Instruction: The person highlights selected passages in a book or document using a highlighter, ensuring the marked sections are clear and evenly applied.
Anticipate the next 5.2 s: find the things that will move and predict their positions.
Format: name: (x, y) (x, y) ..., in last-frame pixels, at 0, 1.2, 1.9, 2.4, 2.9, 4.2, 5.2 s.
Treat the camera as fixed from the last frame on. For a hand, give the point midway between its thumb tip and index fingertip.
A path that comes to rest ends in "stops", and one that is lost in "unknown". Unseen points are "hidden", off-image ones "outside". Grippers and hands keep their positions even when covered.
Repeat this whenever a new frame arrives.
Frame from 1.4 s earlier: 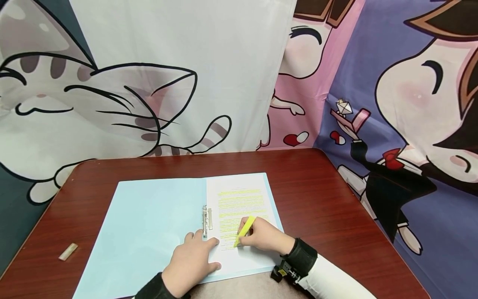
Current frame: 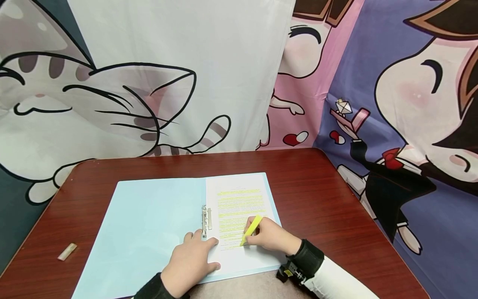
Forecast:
yellow highlighter: (252, 230) (257, 229) (262, 227) (264, 228) (268, 227) (276, 225) (281, 225)
right hand: (241, 239) (247, 239) (251, 239) (253, 237) (256, 237) (264, 236) (269, 235)

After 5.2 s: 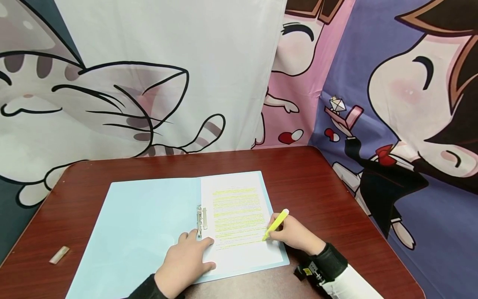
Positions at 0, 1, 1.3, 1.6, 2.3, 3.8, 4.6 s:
yellow highlighter: (276, 223) (283, 223) (283, 223) (283, 223) (277, 216) (226, 231) (228, 232)
right hand: (264, 234) (271, 233) (272, 233) (272, 233) (262, 229) (215, 242) (217, 244)

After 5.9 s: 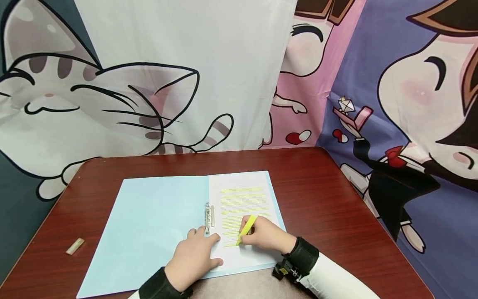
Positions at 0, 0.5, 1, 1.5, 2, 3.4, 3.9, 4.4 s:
yellow highlighter: (246, 228) (248, 228) (263, 218) (280, 222) (284, 228) (280, 225) (282, 221) (286, 207)
left hand: (216, 252) (216, 252) (213, 252) (227, 255) (233, 259) (232, 257) (236, 257) (239, 259)
right hand: (236, 239) (237, 239) (243, 220) (263, 226) (271, 237) (267, 233) (268, 227) (270, 211)

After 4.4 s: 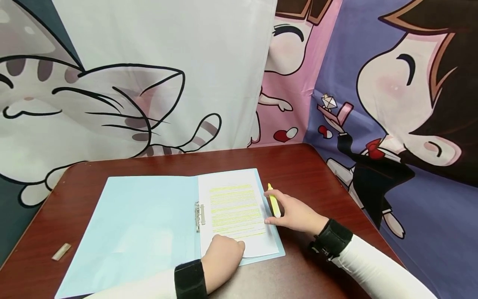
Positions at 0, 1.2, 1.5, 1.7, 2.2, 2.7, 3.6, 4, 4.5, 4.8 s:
yellow highlighter: (274, 202) (237, 209) (216, 214) (210, 216) (202, 219) (200, 217) (234, 192) (233, 201) (228, 206) (226, 205)
white printed page with yellow highlighting: (235, 212) (194, 207) (180, 211) (175, 213) (171, 224) (172, 221) stops
left hand: (229, 255) (184, 259) (175, 267) (169, 271) (171, 278) (201, 255) (206, 242) stops
right hand: (259, 207) (223, 210) (203, 219) (195, 222) (187, 228) (187, 222) (216, 194) (218, 204) (216, 212) (214, 212)

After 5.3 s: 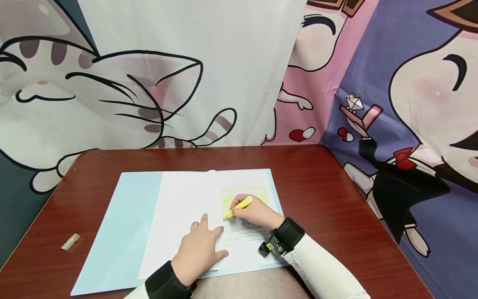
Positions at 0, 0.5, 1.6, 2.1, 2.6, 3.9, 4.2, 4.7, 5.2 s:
yellow highlighter: (239, 207) (239, 209) (239, 212) (241, 212) (245, 212) (253, 213) (253, 212) (257, 212) (258, 212)
right hand: (226, 214) (226, 215) (227, 218) (228, 218) (232, 219) (239, 219) (240, 219) (243, 219) (245, 220)

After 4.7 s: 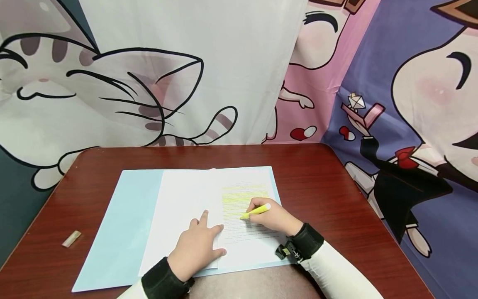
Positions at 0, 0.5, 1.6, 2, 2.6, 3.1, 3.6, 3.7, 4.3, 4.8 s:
yellow highlighter: (257, 211) (258, 211) (263, 211) (266, 211) (268, 211) (270, 211) (272, 211) (272, 210) stops
right hand: (243, 218) (245, 218) (251, 218) (253, 218) (256, 217) (257, 217) (259, 217) (259, 217) (262, 217) (263, 216)

